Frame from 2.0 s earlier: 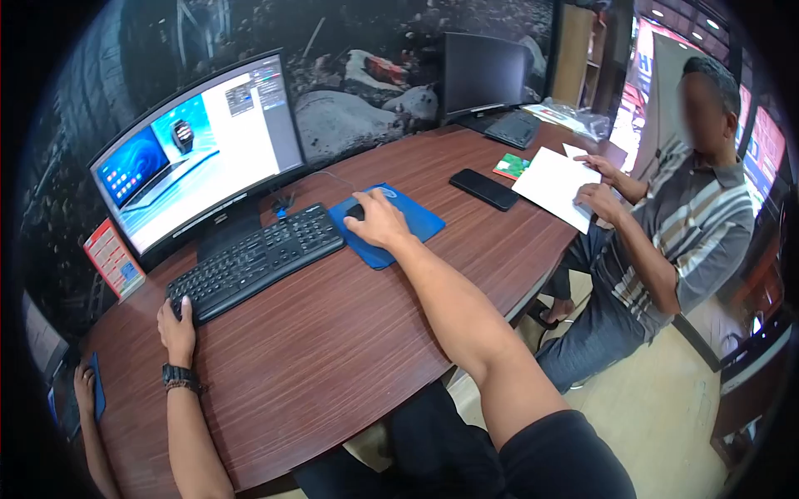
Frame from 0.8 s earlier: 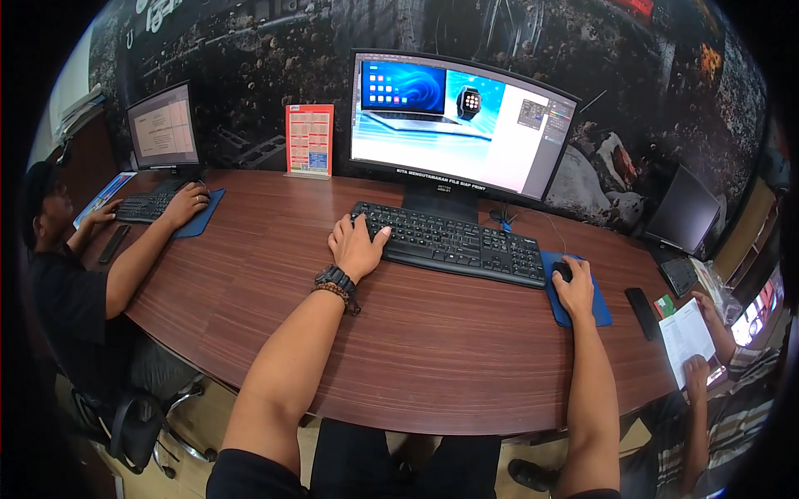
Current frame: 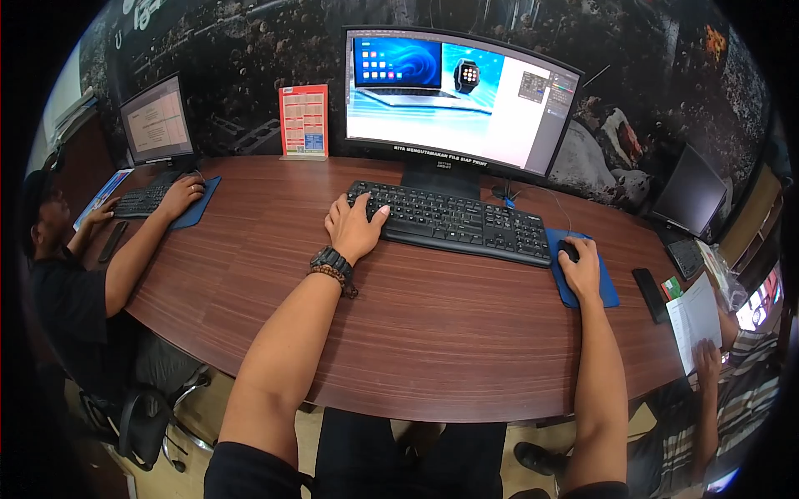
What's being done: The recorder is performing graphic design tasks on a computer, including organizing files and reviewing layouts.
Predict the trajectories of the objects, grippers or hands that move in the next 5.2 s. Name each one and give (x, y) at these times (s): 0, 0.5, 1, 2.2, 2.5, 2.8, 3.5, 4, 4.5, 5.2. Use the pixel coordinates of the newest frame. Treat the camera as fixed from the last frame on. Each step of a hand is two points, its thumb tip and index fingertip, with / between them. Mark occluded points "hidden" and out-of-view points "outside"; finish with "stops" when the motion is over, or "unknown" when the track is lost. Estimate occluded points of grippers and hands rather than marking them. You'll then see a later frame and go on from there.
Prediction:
left hand: (385, 211)/(365, 195) (426, 221)/(409, 203) (362, 213)/(371, 195) (368, 213)/(371, 194) (406, 223)/(397, 201) (409, 226)/(397, 208) (411, 226)/(397, 208) (410, 226)/(396, 208) (405, 227)/(392, 208) (391, 218)/(382, 204)

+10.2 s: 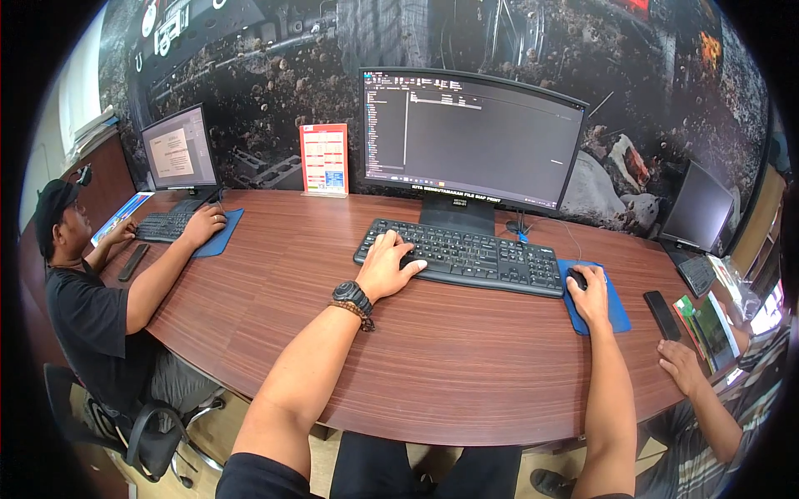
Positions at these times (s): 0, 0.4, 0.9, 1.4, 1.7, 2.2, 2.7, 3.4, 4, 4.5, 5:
black wired computer mouse: (578, 279) (578, 279) (578, 279) (579, 278) (580, 279) (579, 277) (578, 277) (576, 277) (578, 278) (577, 279) (559, 269)

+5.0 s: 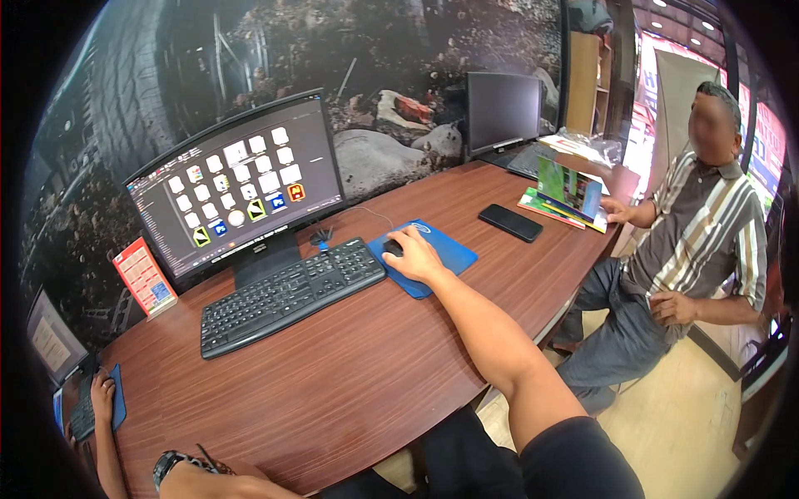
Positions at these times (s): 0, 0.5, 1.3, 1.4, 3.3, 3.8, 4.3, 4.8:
black wired computer mouse: (395, 248) (402, 247) (412, 246) (411, 247) hidden (407, 245) stops
left hand: outside (679, 386)/(637, 374) outside outside outside outside/(331, 477) (290, 314)/(284, 291) (245, 311)/(216, 302)

